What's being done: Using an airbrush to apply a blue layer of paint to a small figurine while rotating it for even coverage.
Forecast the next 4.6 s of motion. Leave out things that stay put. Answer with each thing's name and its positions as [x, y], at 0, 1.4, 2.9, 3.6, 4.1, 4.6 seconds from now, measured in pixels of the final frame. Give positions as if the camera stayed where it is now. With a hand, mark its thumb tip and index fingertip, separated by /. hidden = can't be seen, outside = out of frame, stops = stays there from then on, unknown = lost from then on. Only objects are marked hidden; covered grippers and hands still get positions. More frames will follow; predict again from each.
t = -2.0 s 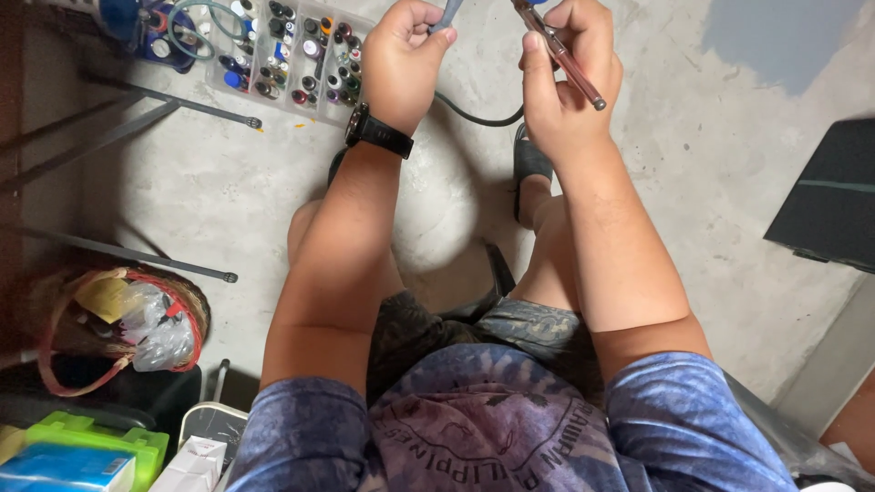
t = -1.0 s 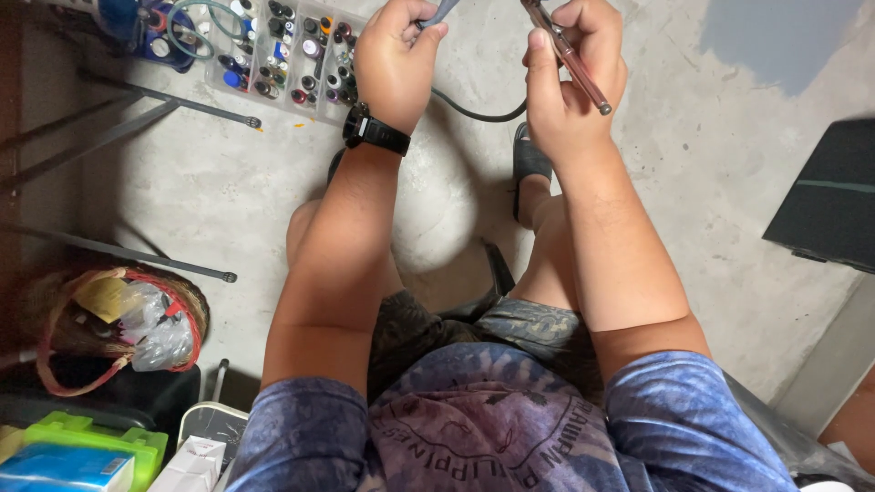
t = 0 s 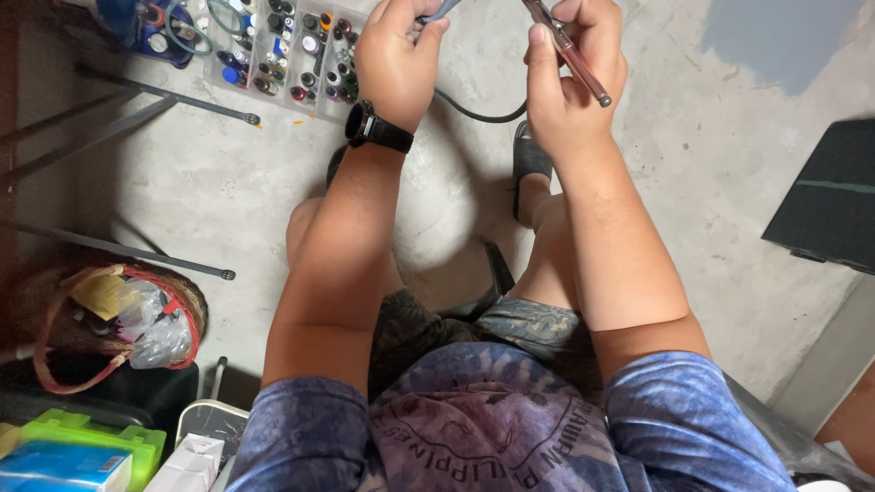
red-handled airbrush with blue paint cup: [562, 44] [554, 48] [544, 27] [550, 27] [534, 34] [545, 26]
blue and gray figurine limb: [444, 8] [444, 7] outside outside stops
left hand: [437, 24]/[438, 12] [429, 23]/[428, 9] [450, 18]/[454, 21] [459, 21]/[460, 23] stops
right hand: [543, 32]/[561, 22] [535, 37]/[553, 27] [529, 28]/outside [532, 22]/[552, 7] [518, 31]/[534, 16] [526, 20]/[546, 5]

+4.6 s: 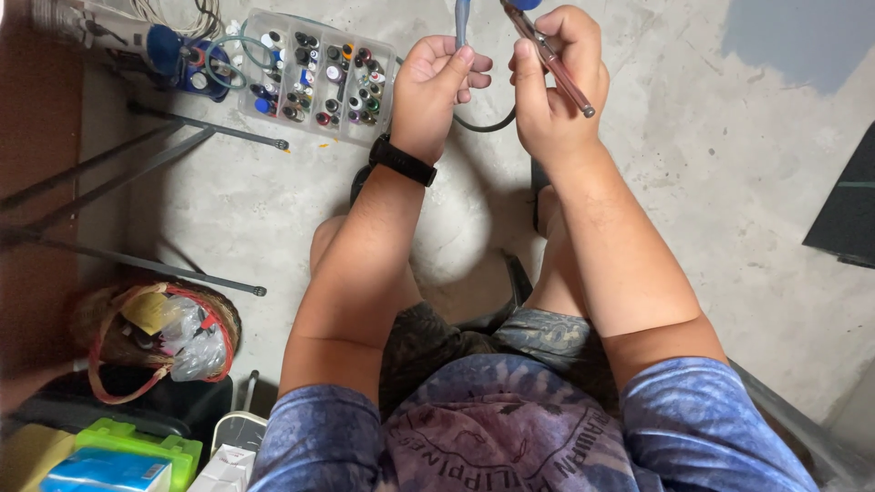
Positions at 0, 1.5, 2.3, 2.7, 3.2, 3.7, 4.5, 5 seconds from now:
left hand: [467, 52]/[465, 52] [459, 45]/[467, 50] [450, 46]/[465, 49] [448, 47]/[463, 49] [433, 46]/[448, 51] [435, 47]/[453, 53] stops

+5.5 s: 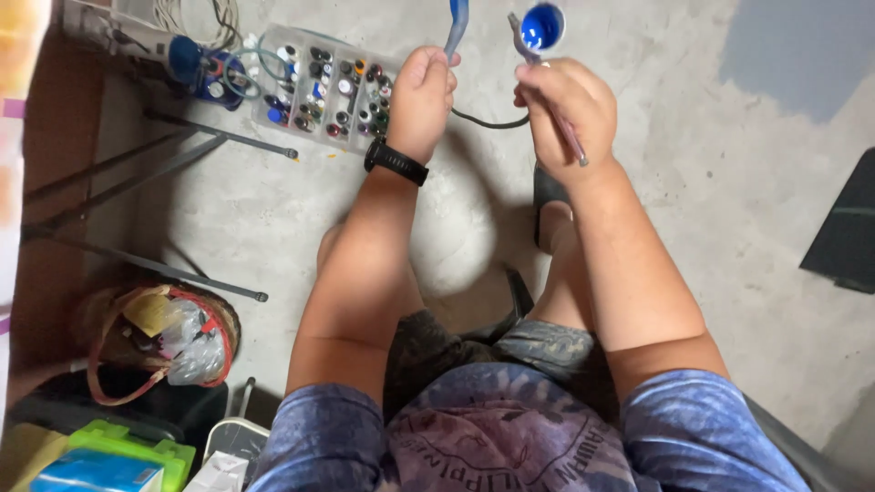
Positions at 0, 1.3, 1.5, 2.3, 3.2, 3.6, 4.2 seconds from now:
red-handled airbrush with blue paint cup: [544, 82] [557, 63] [553, 63] [547, 64] [556, 26] [560, 58] [568, 31]
blue and gray figurine limb: [458, 18] outside [471, 2] [476, 6] outside outside outside
left hand: [439, 56]/[457, 63] [444, 56]/[451, 66] [446, 67]/[456, 66] [450, 62]/[458, 69] [405, 42]/[417, 42] [417, 53]/[428, 46] [426, 18]/[434, 6]
right hand: [533, 81]/[519, 76] [544, 63]/[559, 33] [538, 63]/[549, 39] [532, 63]/[547, 48] [544, 31]/[555, 1] [545, 61]/[556, 32] [553, 30]/[564, 2]

